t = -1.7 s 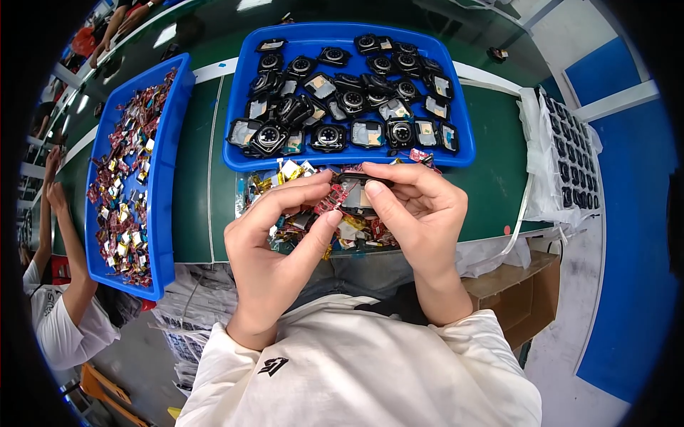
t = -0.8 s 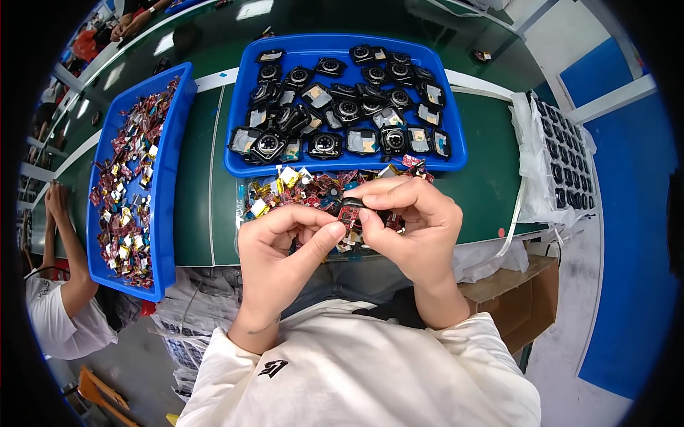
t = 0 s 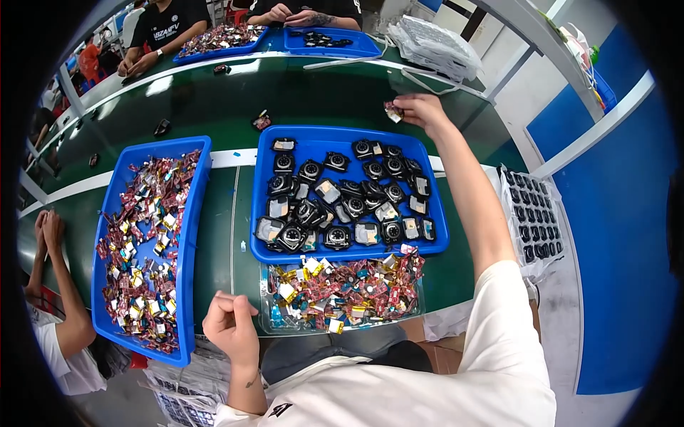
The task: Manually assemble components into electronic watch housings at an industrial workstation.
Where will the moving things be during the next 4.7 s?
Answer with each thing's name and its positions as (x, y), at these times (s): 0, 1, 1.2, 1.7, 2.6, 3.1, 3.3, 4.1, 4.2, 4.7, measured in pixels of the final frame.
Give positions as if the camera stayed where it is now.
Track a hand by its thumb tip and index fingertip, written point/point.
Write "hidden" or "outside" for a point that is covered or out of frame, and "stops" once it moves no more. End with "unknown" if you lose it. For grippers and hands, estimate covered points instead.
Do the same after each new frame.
black watch housing: (394, 109) (360, 132) stops
red circuit board with battery: (392, 110) (361, 131) stops
black watch housing with red circuit board: hidden (448, 130) (465, 144) (463, 148) (445, 173) stops
red circuit board with battery: hidden hidden hidden hidden (327, 301) (329, 307) (322, 302) (323, 315) (325, 316) (328, 319)
left hand: (239, 295)/(241, 313) (232, 291)/(230, 302) (246, 290)/(244, 293) (304, 295)/(299, 273) (313, 304)/(310, 294) (328, 312)/(311, 304) (323, 308)/(303, 303) (332, 321)/(325, 318) stops
right hand: (391, 102)/(392, 99) (441, 133)/(458, 124) (458, 141)/(474, 139) (437, 128)/(442, 149) (341, 300)/(347, 294) (344, 307)/(340, 298) (347, 298)/(341, 290) (349, 309)/(343, 302) (350, 309)/(346, 305) (349, 314)/(347, 316)

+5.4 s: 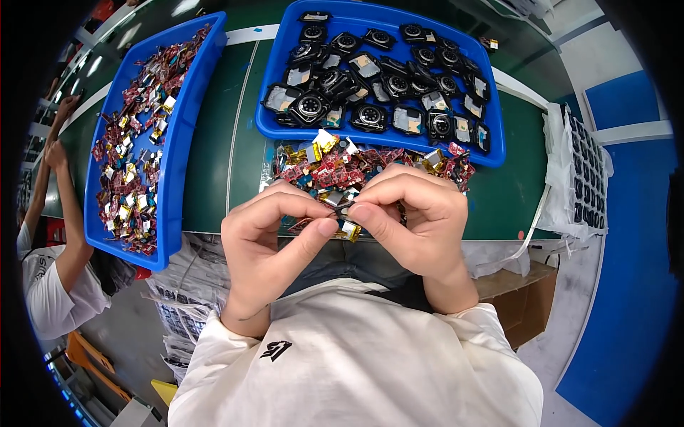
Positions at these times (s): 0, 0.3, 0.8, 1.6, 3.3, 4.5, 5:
black watch housing: (309, 107) (309, 107) (309, 107) (309, 107) (309, 107) (349, 132) (351, 174)
red circuit board with battery: (318, 218) (321, 219) (321, 222) (274, 208) (241, 238) (250, 205) (300, 200)
left hand: (328, 223)/(325, 218) (334, 226)/(330, 221) (332, 223)/(330, 216) (274, 209)/(275, 211) (235, 244)/(239, 238) (276, 202)/(273, 198) (332, 182)/(331, 179)
right hand: (352, 212)/(355, 202) (361, 211)/(364, 206) (362, 222)/(358, 222) (378, 169)/(396, 159) (324, 229)/(326, 220) (352, 165)/(347, 103) (352, 190)/(354, 139)

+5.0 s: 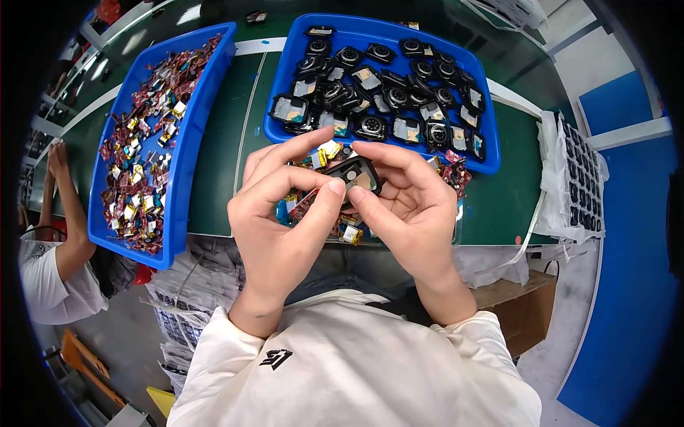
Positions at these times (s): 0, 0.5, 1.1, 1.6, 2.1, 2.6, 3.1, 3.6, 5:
black watch housing: (354, 177) (359, 181) (365, 174) (387, 191) (381, 196) (460, 65) (474, 54) hidden (392, 19)
red circuit board with battery: (306, 201) (309, 194) (333, 204) (352, 204) (364, 199) (456, 68) (473, 54) hidden (392, 18)
red circuit board with battery: hidden hidden hidden hidden hidden hidden hidden (340, 184) (369, 177)
left hand: (336, 184)/(335, 182) (342, 178)/(341, 176) (360, 196)/(355, 182) (348, 216)/(344, 200) (359, 207)/(340, 191) (319, 186)/(310, 184) (284, 169)/(285, 153) (319, 192)/(320, 178) (359, 176)/(365, 133)
right hand: (355, 192)/(356, 144) (361, 192)/(363, 150) (377, 180)/(384, 160) (388, 188)/(405, 165) (374, 211)/(407, 202) (472, 57)/(470, 47) (476, 51)/(480, 50) (427, 155)/(427, 131) (391, 170)/(391, 166)

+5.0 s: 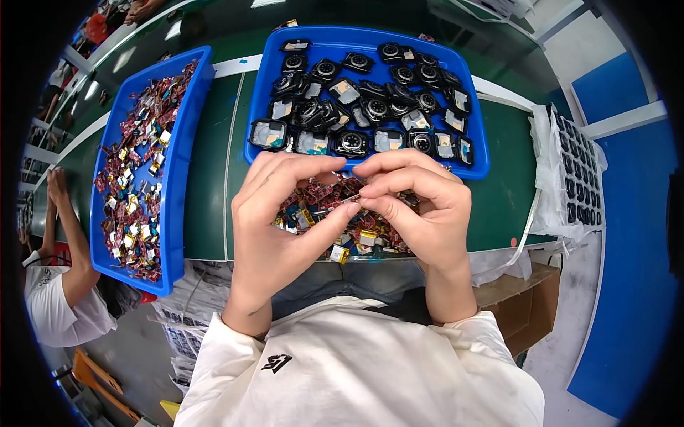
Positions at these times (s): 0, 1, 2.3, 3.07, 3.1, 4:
black watch housing: (389, 141) (389, 141) (389, 141) (392, 143) (392, 143) (361, 168)
red circuit board with battery: (347, 201) (345, 198) (317, 240) (296, 229) (297, 230) (317, 190)
left hand: (338, 199)/(339, 157) (328, 207)/(337, 188) (345, 245)/(343, 239) (326, 237)/(322, 230) (326, 236)/(322, 231) (349, 179)/(345, 171)
right hand: (370, 190)/(369, 188) (337, 239)/(365, 212) (371, 221)/(374, 218) (402, 143)/(410, 128) (402, 143)/(410, 128) (367, 185)/(358, 144)

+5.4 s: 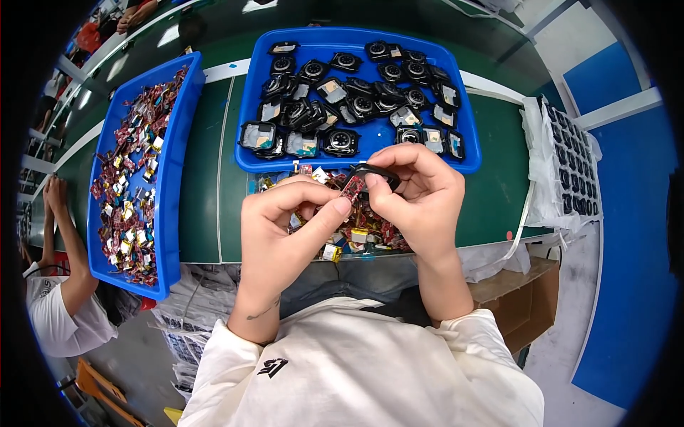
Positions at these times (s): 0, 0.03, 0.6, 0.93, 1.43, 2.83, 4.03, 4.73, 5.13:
black watch housing: (375, 177) (376, 177) (370, 187) (372, 185) (368, 188) (384, 21) stops
red circuit board with battery: (353, 189) (353, 188) (351, 190) (351, 195) (353, 192) (384, 20) stops
red circuit board with battery: hidden hidden hidden hidden hidden hidden (312, 206) (309, 217) (323, 239)
left hand: (345, 206)/(341, 200) (345, 205)/(342, 200) (345, 204)/(345, 189) (347, 208)/(347, 196) (346, 203)/(342, 192) (236, 207)/(236, 205) (302, 209)/(293, 203) (318, 224)/(312, 207) (334, 240)/(331, 231)
right hand: (366, 178)/(371, 158) (367, 179)/(372, 159) (363, 195)/(369, 171) (371, 188)/(374, 171) (366, 199)/(375, 177) (440, 27)/(440, 24) (331, 209)/(339, 201) (341, 210)/(346, 200) (345, 251)/(356, 241)

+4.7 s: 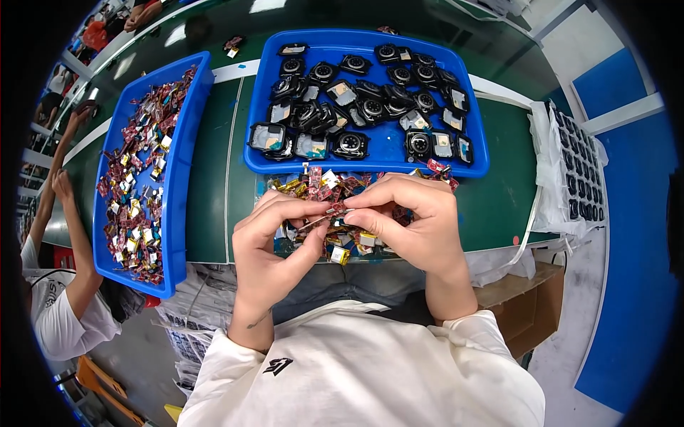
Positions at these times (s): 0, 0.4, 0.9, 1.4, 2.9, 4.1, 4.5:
black watch housing: (349, 145) (349, 145) (349, 145) (349, 146) (367, 186) (345, 211) (357, 204)
red circuit board with battery: (317, 220) (331, 243) (296, 233) (291, 233) (301, 235) (306, 219) (316, 222)
left hand: (326, 227)/(321, 211) (342, 243)/(338, 234) (316, 239)/(312, 233) (311, 238)/(307, 231) (333, 237)/(328, 230) (327, 212)/(324, 208) (339, 213)/(337, 206)
right hand: (349, 213)/(355, 203) (353, 255)/(364, 245) (361, 224)/(364, 212) (389, 140)/(347, 136) (366, 191)/(373, 164) (347, 219)/(335, 177) (359, 206)/(348, 192)

